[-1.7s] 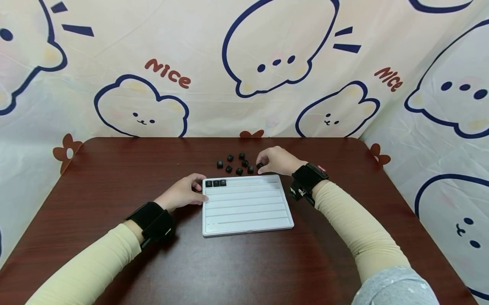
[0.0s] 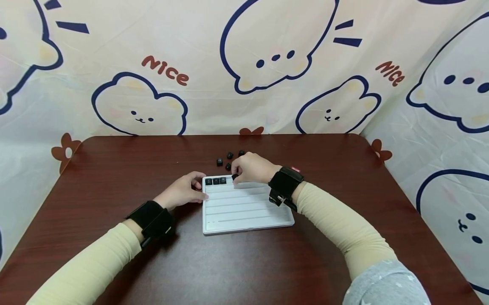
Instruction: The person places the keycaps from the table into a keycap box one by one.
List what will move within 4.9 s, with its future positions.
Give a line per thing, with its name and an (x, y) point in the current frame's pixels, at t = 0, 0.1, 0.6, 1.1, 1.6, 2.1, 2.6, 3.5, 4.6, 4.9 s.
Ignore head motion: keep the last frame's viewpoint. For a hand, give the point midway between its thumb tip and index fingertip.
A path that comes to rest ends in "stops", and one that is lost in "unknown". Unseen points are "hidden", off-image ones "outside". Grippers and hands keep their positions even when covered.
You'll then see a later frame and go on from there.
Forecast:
right hand: (242, 181) (241, 181) (240, 181) (239, 183) (238, 183) (238, 182) (237, 182) (237, 182) (254, 164) (258, 166)

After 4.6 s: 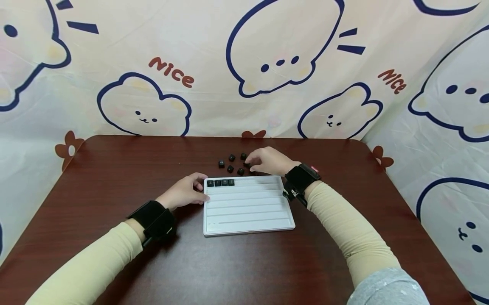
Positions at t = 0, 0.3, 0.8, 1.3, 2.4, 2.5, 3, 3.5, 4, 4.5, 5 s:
black keycap: (251, 170) (251, 170) (251, 170) (252, 170) (252, 170) (252, 171) (252, 172) (253, 174) (253, 176) (248, 178) (243, 180)
right hand: (256, 167) (260, 169) (260, 171) (260, 171) (260, 172) (260, 173) (260, 173) (261, 176) (261, 177) (256, 180) (252, 181)

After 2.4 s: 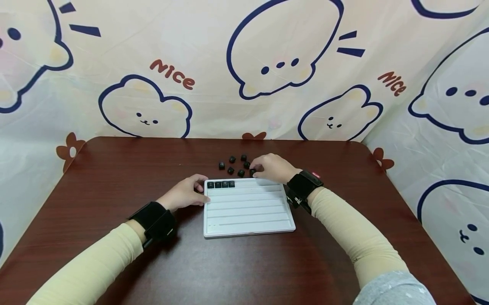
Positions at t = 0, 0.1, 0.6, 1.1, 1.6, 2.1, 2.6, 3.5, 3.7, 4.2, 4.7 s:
black keycap: (252, 172) (252, 173) (252, 173) (253, 176) (253, 178) (249, 179) (244, 181) (241, 183) stops
right hand: (260, 173) (260, 174) (260, 175) (261, 177) (261, 179) (257, 181) (253, 182) (249, 184) stops

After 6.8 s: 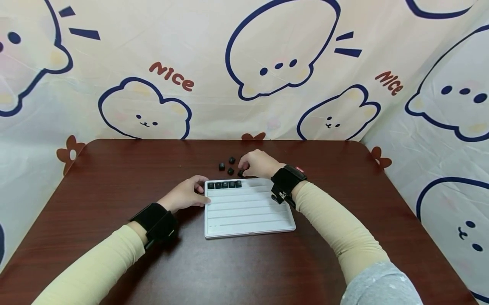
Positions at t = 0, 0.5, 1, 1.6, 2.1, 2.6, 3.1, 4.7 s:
right hand: (250, 172) (247, 174) (248, 174) (249, 172) (249, 173) (249, 175) (247, 175) (254, 181)

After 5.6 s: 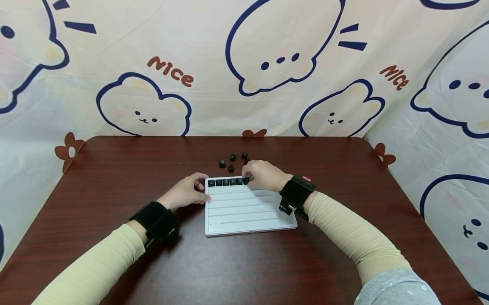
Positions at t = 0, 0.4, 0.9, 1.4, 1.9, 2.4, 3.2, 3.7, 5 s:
right hand: (254, 183) (254, 183) (254, 183) (253, 182) (253, 181) (254, 181) (259, 179) (266, 169) (253, 163)

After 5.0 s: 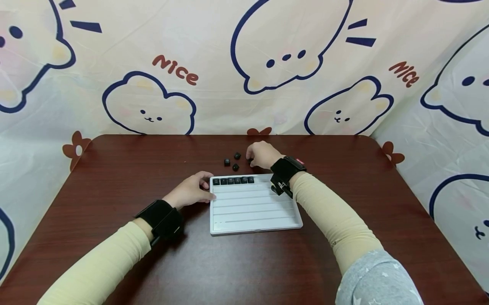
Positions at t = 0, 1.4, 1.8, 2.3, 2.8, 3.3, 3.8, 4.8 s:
black keycap: (252, 162) (257, 164) (259, 169) (261, 171) (262, 174) (260, 177) (258, 178) (256, 179)
right hand: (257, 162) (264, 166) (266, 171) (267, 175) (268, 177) (267, 180) stops

